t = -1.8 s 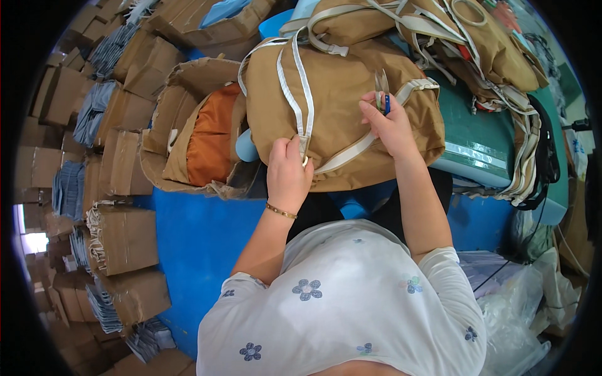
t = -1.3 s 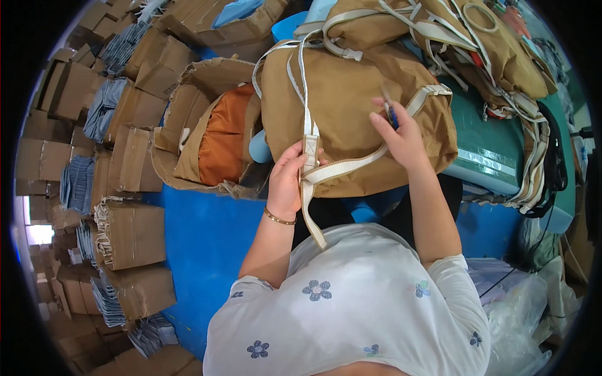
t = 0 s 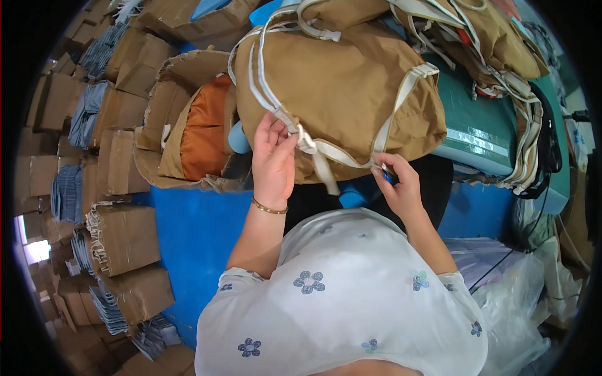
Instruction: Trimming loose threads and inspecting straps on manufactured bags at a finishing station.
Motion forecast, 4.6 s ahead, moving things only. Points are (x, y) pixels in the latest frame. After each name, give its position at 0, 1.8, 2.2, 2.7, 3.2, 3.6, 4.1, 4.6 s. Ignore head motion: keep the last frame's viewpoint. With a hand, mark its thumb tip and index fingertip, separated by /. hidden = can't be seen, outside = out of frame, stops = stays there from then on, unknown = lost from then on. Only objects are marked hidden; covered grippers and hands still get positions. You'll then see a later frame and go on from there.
tan backpack with white straps and orange side pockets: (339, 99) (322, 115) (312, 129) (290, 144) (207, 175) (116, 98) (337, 95) (343, 102)
blue-handled thread snips: (385, 173) (412, 176) (415, 190) (411, 92) (448, 91) (477, 103) (477, 103) (473, 106)
beige and white webbing strap: hidden (432, 56) (432, 56) (424, 75) (416, 114) (443, 118) (457, 105) (457, 109)
left hand: (291, 135)/(277, 111) (237, 147)/(225, 134) (229, 173)/(231, 159) (200, 201)/(203, 184) (101, 214)/(106, 186) unknown
right hand: (374, 173)/(376, 162) (392, 181)/(403, 166) (399, 203)/(401, 191) (404, 97)/(406, 86) (448, 103)/(455, 85) (471, 102)/(478, 93) (470, 100)/(474, 92) (466, 105)/(471, 101)

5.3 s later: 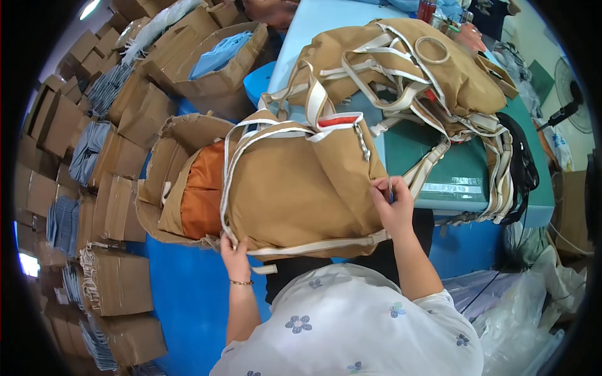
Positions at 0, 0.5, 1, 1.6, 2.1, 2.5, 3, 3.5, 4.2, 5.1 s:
tan backpack with white straps and orange side pockets: (303, 188) (284, 196) (289, 196) (266, 204) (258, 212) (230, 237) (271, 320) (332, 264) (323, 236) (328, 231)
blue-handled thread snips: (390, 192) (407, 193) (451, 160) (463, 172) stops
left hand: (245, 238)/(233, 226) (210, 221)/(197, 210) (353, 199)/(342, 171) (348, 226)/(320, 206) (326, 245)/(314, 227) (231, 276)/(232, 251) outside (315, 251)/(328, 227) (310, 221)/(313, 203) (336, 239)/(344, 234)
right hand: (373, 187)/(380, 185) (392, 192)/(396, 189) (445, 158)/(453, 147) (337, 203)/(332, 193) (283, 264)/(288, 251) (240, 278)/(238, 275) outside (339, 239)/(332, 227) (359, 215)/(351, 206) (371, 224)/(369, 223)

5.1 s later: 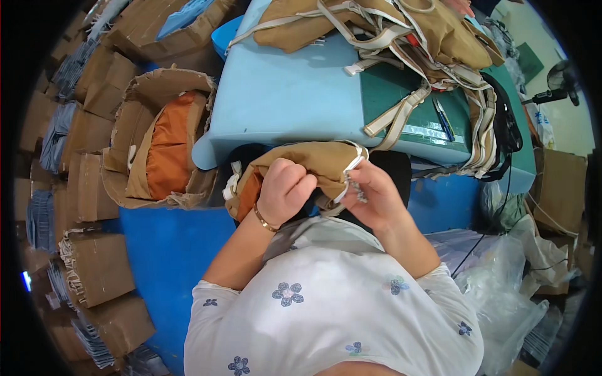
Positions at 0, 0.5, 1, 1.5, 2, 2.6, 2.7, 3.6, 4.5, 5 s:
tan backpack with white straps and orange side pockets: (301, 174) (293, 178) (294, 179) (300, 178) (265, 194) (286, 201) (272, 204) (255, 180) (242, 201) (249, 201)
left hand: (310, 186)/(319, 179) (317, 195)/(316, 168) (319, 198)/(330, 180) (330, 134)/(336, 122) (199, 140)/(199, 121) (248, 214)/(228, 202) (209, 204)/(191, 192) (298, 187)/(312, 168) (218, 188)/(210, 179) (245, 199)/(245, 193)
right hand: (349, 167)/(346, 166) (323, 173)/(317, 175) (332, 189)/(326, 191) (362, 140)/(356, 151) (333, 189)/(341, 160) (355, 193)/(354, 191) (352, 197)/(351, 195) (327, 184)/(323, 182) (321, 188)/(324, 165) (376, 175)/(368, 147)

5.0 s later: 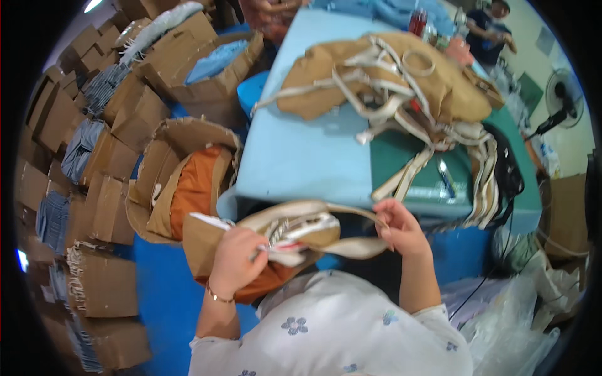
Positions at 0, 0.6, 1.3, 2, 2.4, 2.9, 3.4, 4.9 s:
tan backpack with white straps and orange side pockets: (268, 252) (270, 253) (247, 252) (257, 260) (254, 258) (284, 263) (265, 262) (265, 244)
left hand: (264, 250)/(265, 245) (273, 259)/(275, 253) (225, 243)/(222, 234) (233, 260)/(228, 250) (225, 269)/(216, 262) (244, 237)/(244, 229) (276, 246)/(275, 242) (261, 220)/(259, 218)
right hand: (381, 233)/(375, 208) (318, 116)/(313, 91) (316, 236)/(326, 222) (333, 241)/(318, 227) (331, 248)/(321, 245) (340, 262)/(342, 261) (299, 248)/(281, 234) (341, 206)/(338, 193)

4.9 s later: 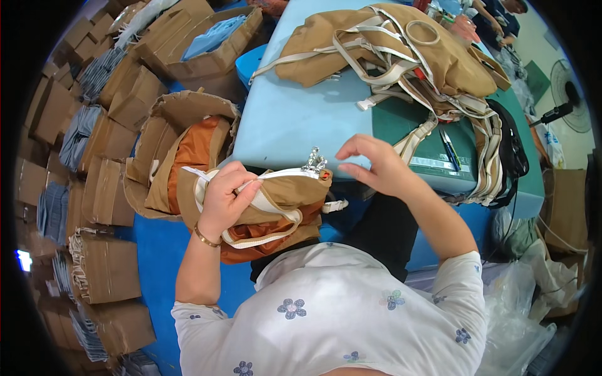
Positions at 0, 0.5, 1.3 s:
tan backpack with white straps and orange side pockets: (263, 209) (275, 219) (267, 213)
left hand: (259, 184)/(257, 181) (266, 206)/(262, 207) (276, 219)/(273, 215)
right hand: (343, 170)/(340, 156) (325, 200)/(325, 192) (325, 226)/(313, 200)

